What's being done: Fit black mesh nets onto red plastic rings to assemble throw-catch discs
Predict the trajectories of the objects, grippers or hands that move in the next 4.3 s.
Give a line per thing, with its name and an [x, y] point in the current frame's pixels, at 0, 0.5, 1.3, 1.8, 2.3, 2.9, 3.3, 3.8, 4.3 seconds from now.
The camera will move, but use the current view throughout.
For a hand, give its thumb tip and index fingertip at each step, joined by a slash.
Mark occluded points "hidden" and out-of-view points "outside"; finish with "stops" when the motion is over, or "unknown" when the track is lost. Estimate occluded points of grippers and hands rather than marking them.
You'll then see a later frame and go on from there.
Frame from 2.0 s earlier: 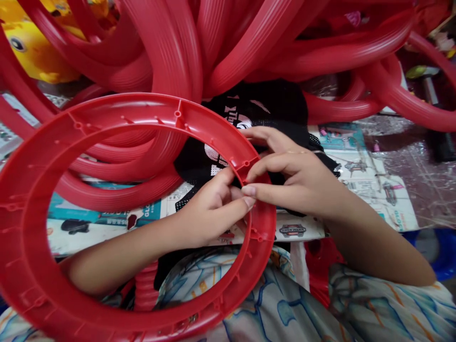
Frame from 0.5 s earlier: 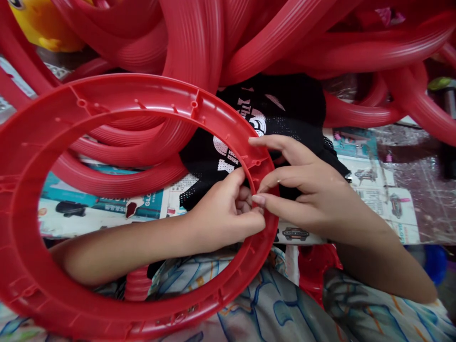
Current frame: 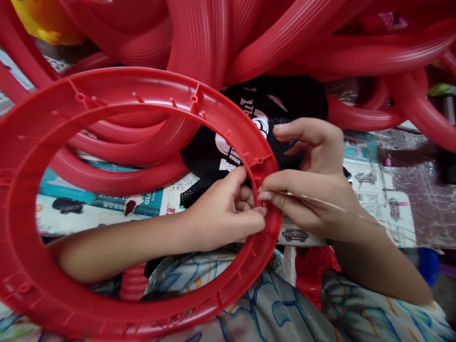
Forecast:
red plastic ring half: [128, 202] [128, 200] [132, 204] [130, 216] [118, 220] [118, 207] [126, 207] [123, 210] [125, 223]
thin LED string-light wire: [310, 199] [310, 181] [303, 180] [305, 157] [305, 167] [303, 176] [287, 162] [293, 154] [294, 162]
left hand: [267, 214]/[267, 187] [268, 202]/[271, 185] [268, 204]/[268, 182] [279, 193]/[272, 174] [269, 200]/[284, 185] [257, 219]/[259, 211] [273, 209]/[267, 179] [271, 203]/[265, 183] [269, 213]/[268, 193]
right hand: [265, 187]/[261, 192] [263, 182]/[262, 184] [258, 175]/[256, 179] [259, 173]/[264, 173] [258, 182]/[259, 180] [250, 194]/[257, 192] [249, 187]/[258, 186] [248, 186]/[256, 173] [250, 176]/[258, 175]

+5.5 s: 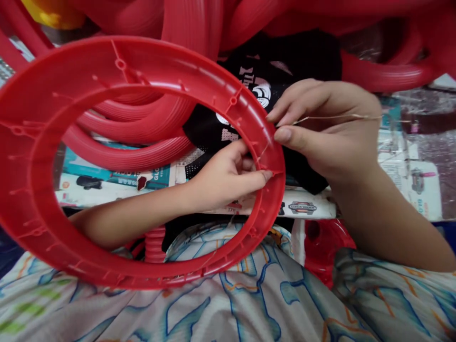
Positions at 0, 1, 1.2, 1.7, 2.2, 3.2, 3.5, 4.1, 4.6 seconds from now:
red plastic ring half: [135, 161] [43, 123] [66, 156] [106, 202] [109, 213] [118, 203] [123, 207] [134, 205] [127, 205]
thin LED string-light wire: [310, 119] [191, 27] [197, 43] [180, 94] [208, 137] [258, 129] [259, 116] [265, 120] [262, 108]
left hand: [277, 171]/[268, 155] [204, 36]/[188, 32] [216, 92]/[216, 96] [231, 238]/[240, 186] [229, 242]/[233, 184] [235, 219]/[234, 197] [239, 215]/[237, 195] [236, 196]/[236, 185] [239, 207]/[238, 195]
right hand: [269, 131]/[282, 126] [213, 198]/[218, 200] [220, 203]/[220, 205] [219, 224]/[224, 221] [219, 196]/[221, 196] [222, 180]/[225, 184] [221, 171]/[227, 173] [218, 167]/[225, 174] [217, 169]/[225, 172]

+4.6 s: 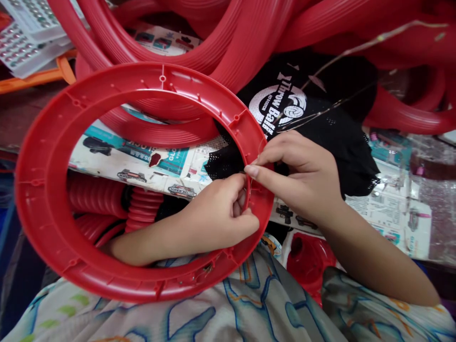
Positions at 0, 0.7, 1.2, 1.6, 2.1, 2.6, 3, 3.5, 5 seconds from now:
red plastic ring half: [145, 181] [148, 177] [123, 166] [118, 171] [115, 169] [129, 164] [136, 169] [142, 169] [186, 159]
thin LED string-light wire: [306, 119] [314, 121] [330, 113] [330, 163] [321, 212] [323, 213] [319, 214] [331, 190] [362, 166]
left hand: [251, 209]/[252, 197] [261, 178]/[257, 174] [257, 197]/[253, 179] [252, 221]/[253, 205] [263, 219]/[265, 209] [264, 208]/[261, 211] [266, 210]/[255, 214] [269, 198]/[264, 208] unknown
right hand: [247, 167]/[254, 171] [246, 159]/[252, 165] [255, 168]/[251, 151] [260, 183]/[257, 185] [261, 189]/[278, 199] [268, 187]/[283, 197] [267, 191]/[270, 191] [269, 179]/[272, 182] [287, 169]/[301, 163]

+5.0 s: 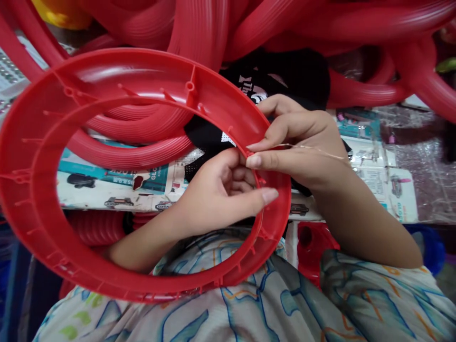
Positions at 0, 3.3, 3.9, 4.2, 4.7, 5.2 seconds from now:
red plastic ring half: [142, 175] [117, 199] [126, 211] [131, 211] [128, 209] [131, 204]
thin LED string-light wire: [303, 147] [280, 173] [290, 173] [294, 185] [284, 178] [278, 187]
right hand: [242, 164]/[258, 156] [247, 205]/[235, 208] [254, 196]/[230, 189] [245, 199]/[243, 202] [246, 204]/[250, 201] [248, 210]/[275, 214]

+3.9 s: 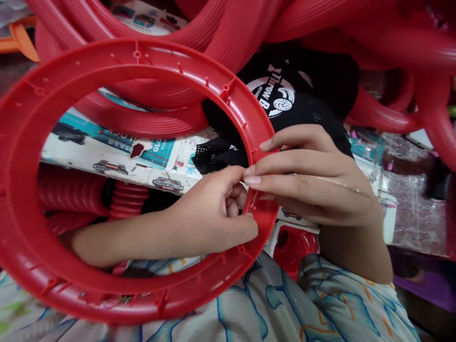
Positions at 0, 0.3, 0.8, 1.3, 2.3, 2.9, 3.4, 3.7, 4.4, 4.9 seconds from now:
red plastic ring half: [130, 181] [135, 181] [131, 178] [134, 174] [142, 180] [138, 176] [142, 176] [143, 176] [155, 180] [153, 172]
thin LED string-light wire: [321, 179] [319, 191] [308, 182] [299, 189] [297, 189] [284, 168] [291, 159] [300, 170] [334, 142] [338, 138]
left hand: [252, 220]/[252, 198] [251, 218]/[255, 201] [251, 225]/[254, 204] [255, 227]/[261, 208] [262, 203]/[259, 201] [268, 194]/[271, 178] [263, 198]/[271, 190] [264, 197]/[271, 188] [272, 172]/[264, 164] [268, 167]/[265, 158]
right hand: [270, 194]/[250, 181] [261, 195]/[257, 198] [258, 199]/[263, 197] [259, 207]/[289, 215] [263, 194]/[288, 207] [279, 177]/[282, 134] [268, 168]/[263, 159] [272, 178]/[269, 181] [261, 157]/[267, 162] [268, 151]/[263, 147]

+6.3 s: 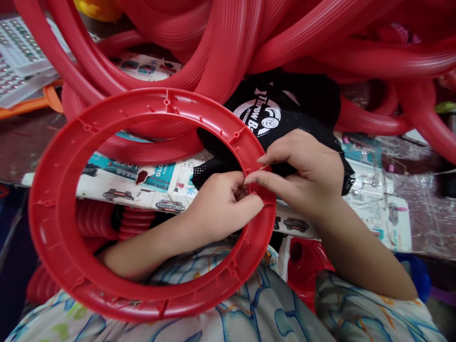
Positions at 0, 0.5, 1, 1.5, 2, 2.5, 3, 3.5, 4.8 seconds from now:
red plastic ring half: [152, 204] [136, 200] [144, 199] [149, 199] [141, 200] [156, 205] [153, 197] [127, 208] [173, 208]
thin LED string-light wire: [274, 163] [299, 153] [307, 145] [311, 143] [316, 153] [315, 152] [322, 154] [315, 153] [329, 148]
left hand: [254, 196]/[251, 200] [257, 201]/[259, 194] [258, 219]/[258, 215] [259, 191]/[258, 186] [255, 229]/[250, 220] [262, 192]/[255, 187] [258, 200]/[263, 189] [247, 224]/[251, 213] [275, 216]/[266, 221]
right hand: [250, 169]/[259, 167] [260, 165]/[258, 168] [250, 169]/[248, 165] [255, 167]/[249, 157] [249, 177]/[245, 167] [247, 173]/[241, 161] [251, 173]/[252, 157] [245, 192]/[248, 192] [250, 178]/[262, 181]

